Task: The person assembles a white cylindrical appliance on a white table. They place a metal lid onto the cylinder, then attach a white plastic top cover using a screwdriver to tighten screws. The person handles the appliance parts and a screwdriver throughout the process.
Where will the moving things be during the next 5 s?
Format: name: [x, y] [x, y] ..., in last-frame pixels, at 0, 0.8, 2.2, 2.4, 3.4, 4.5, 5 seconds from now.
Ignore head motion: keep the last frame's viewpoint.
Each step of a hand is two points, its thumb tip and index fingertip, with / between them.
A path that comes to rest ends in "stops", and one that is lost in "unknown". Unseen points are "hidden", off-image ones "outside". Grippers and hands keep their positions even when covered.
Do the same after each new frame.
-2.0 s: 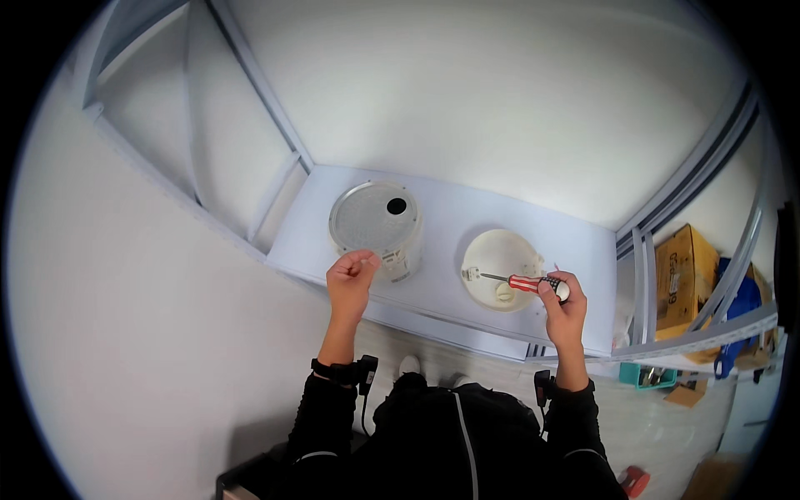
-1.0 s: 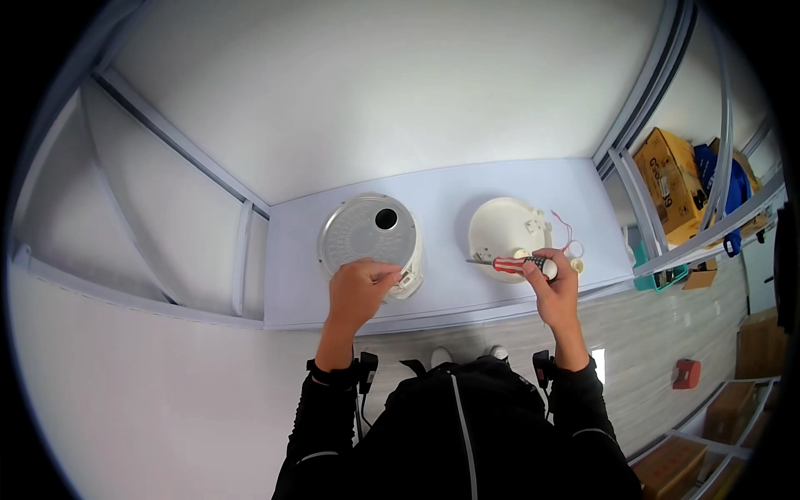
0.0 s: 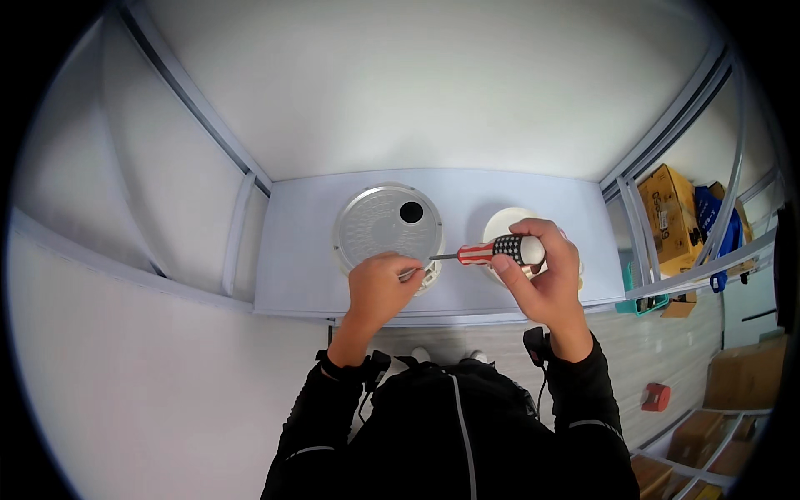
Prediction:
stars-and-stripes screwdriver: [484, 254] [456, 249] [438, 249] [433, 238] [439, 248] [424, 258] [425, 257]
right hand: [495, 256]/[513, 232] [459, 246]/[479, 221] [424, 248]/[428, 190] [425, 242]/[429, 190] [438, 240]/[448, 194] [421, 252]/[417, 195] [427, 252]/[419, 196]

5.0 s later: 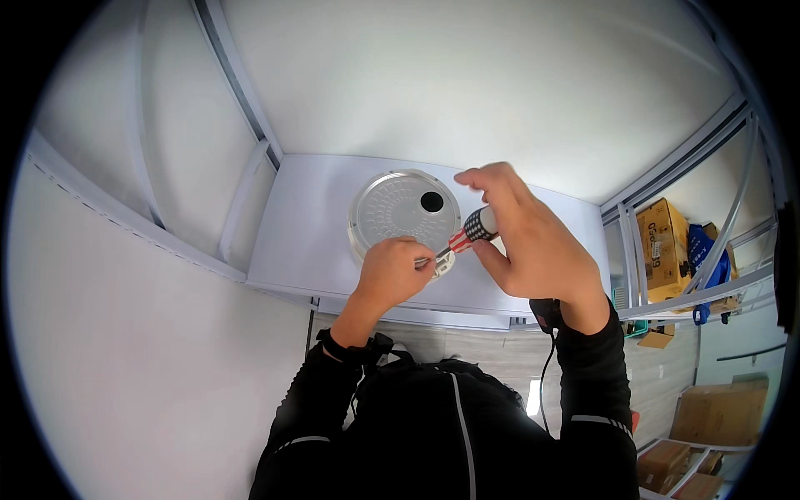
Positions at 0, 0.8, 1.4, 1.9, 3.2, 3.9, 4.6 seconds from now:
stars-and-stripes screwdriver: [461, 240] [460, 243] [463, 233] [494, 221] [491, 255] [435, 276] [436, 278]
left hand: [430, 262]/[429, 260] [431, 260]/[428, 260] [431, 259]/[432, 257] [404, 252]/[407, 235] [388, 272]/[396, 236] [402, 260]/[413, 228] [461, 318]/[404, 223]
right hand: [462, 236]/[466, 181] [468, 229]/[471, 186] [467, 224]/[473, 181] [504, 214]/[521, 184] [519, 249]/[544, 216] [413, 283]/[413, 271] [420, 280]/[421, 271]

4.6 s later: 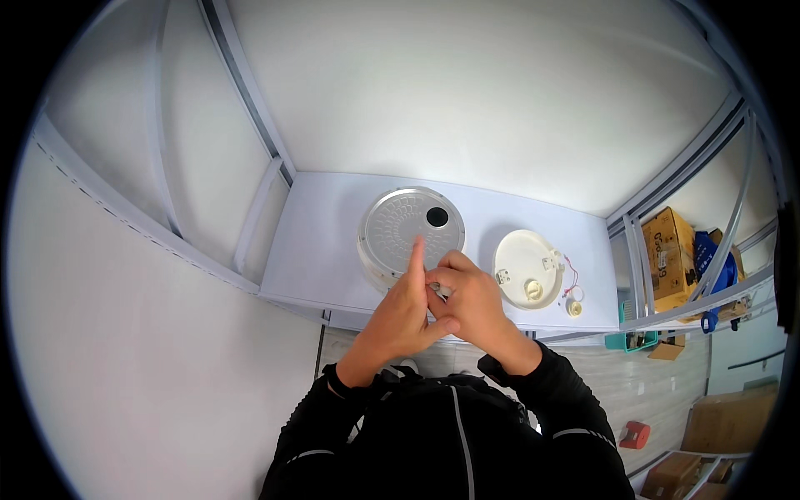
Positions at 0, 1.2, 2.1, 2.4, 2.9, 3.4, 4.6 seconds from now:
stars-and-stripes screwdriver: [441, 290] [460, 287] [524, 286] [515, 292] [515, 290] [517, 290] [460, 245]
small metal screw: hidden [431, 278] [430, 299] [434, 299] [434, 295] [436, 296] [407, 277]
left hand: [464, 327]/[411, 237] [426, 275]/[432, 281] [436, 302]/[438, 296] [436, 305]/[438, 298] [435, 300]/[437, 294] [436, 298]/[439, 290] [407, 278]/[405, 272]
right hand: [426, 291]/[427, 283] [439, 283]/[442, 279] [587, 262]/[586, 252] [579, 268]/[578, 261] [582, 268]/[582, 257] [583, 268]/[581, 261] [474, 237]/[493, 195]

